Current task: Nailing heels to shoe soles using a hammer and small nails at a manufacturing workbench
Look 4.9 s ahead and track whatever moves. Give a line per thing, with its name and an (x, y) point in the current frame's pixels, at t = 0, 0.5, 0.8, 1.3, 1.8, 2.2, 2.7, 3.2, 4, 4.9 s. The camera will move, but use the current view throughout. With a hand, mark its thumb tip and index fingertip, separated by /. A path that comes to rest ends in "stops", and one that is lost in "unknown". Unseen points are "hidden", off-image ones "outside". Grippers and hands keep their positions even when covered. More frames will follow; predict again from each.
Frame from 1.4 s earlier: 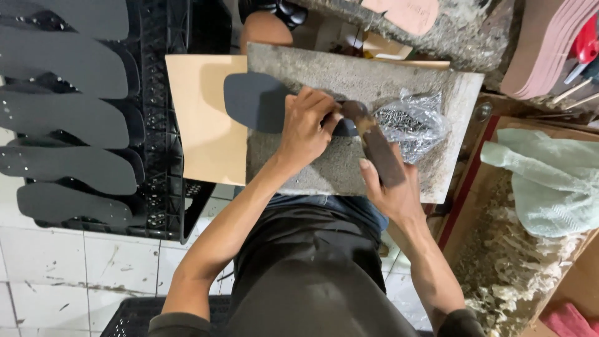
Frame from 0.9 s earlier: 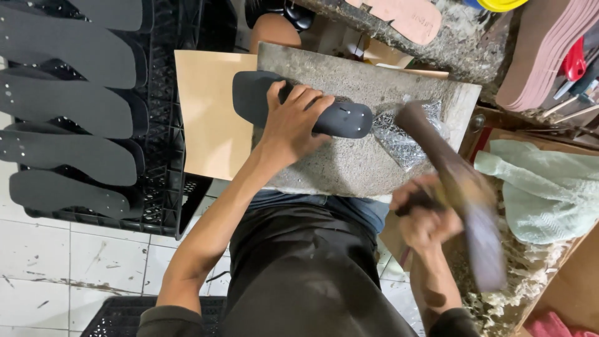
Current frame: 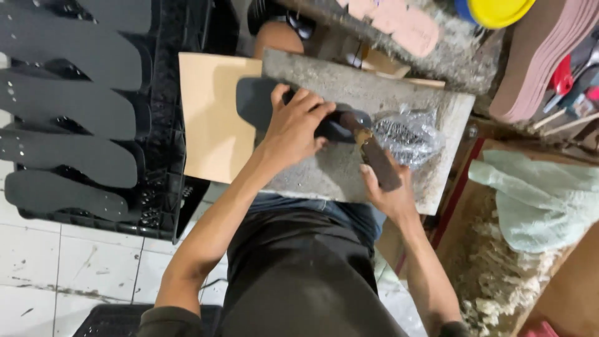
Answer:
black shoe sole with heel: (301, 111) (302, 106) (305, 108) (307, 105) (309, 102) (315, 103) (315, 103) (313, 100) (308, 102) (306, 103)
cobbler's hammer with black handle: (370, 148) (409, 172) (370, 158) (358, 183) (358, 183) (358, 183) (356, 177) (360, 178) (381, 151) (413, 177)
small metal nail: hidden hidden hidden hidden hidden (388, 155) (357, 126) (362, 119) hidden (347, 121)
left hand: (326, 138)/(332, 105) (327, 137)/(334, 103) (325, 132)/(335, 103) (328, 127)/(345, 104) (337, 128)/(348, 109) (384, 165)/(387, 151) (352, 127)/(349, 128) (356, 117)/(354, 121) (349, 119)/(350, 125) (327, 129)/(337, 95)
right hand: (365, 170)/(361, 134) (361, 170)/(373, 161) (361, 182)/(375, 173) (397, 145)/(398, 141) (402, 129)/(405, 124) (397, 151)/(399, 136) (360, 178)/(366, 166) (365, 197)/(371, 183) (369, 173)/(367, 154) (425, 189)/(420, 181)

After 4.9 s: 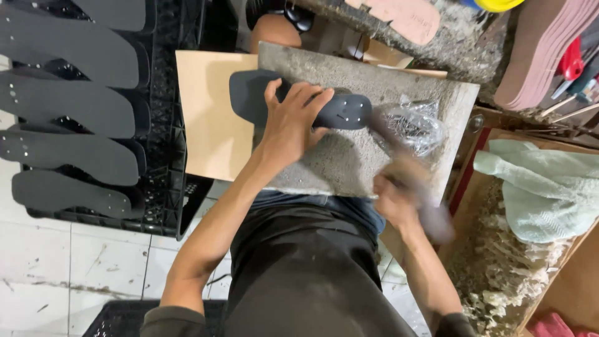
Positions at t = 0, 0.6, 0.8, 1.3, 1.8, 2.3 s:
black shoe sole with heel: (299, 102) (292, 106) (294, 105) (290, 106) (270, 161) (101, 202)
cobbler's hammer with black handle: (410, 173) (401, 167) (364, 139) (347, 172) (328, 175) (328, 175)
left hand: (321, 128)/(330, 93) (316, 129)/(326, 95) (317, 130)/(325, 96) (314, 124)/(320, 91) (304, 171)/(280, 125) (111, 205)/(87, 204)
right hand: (422, 185)/(417, 177) (353, 164)/(360, 145) (351, 161)/(359, 145) (350, 190)/(364, 174) (315, 141)/(322, 108) (155, 223)/(145, 202)

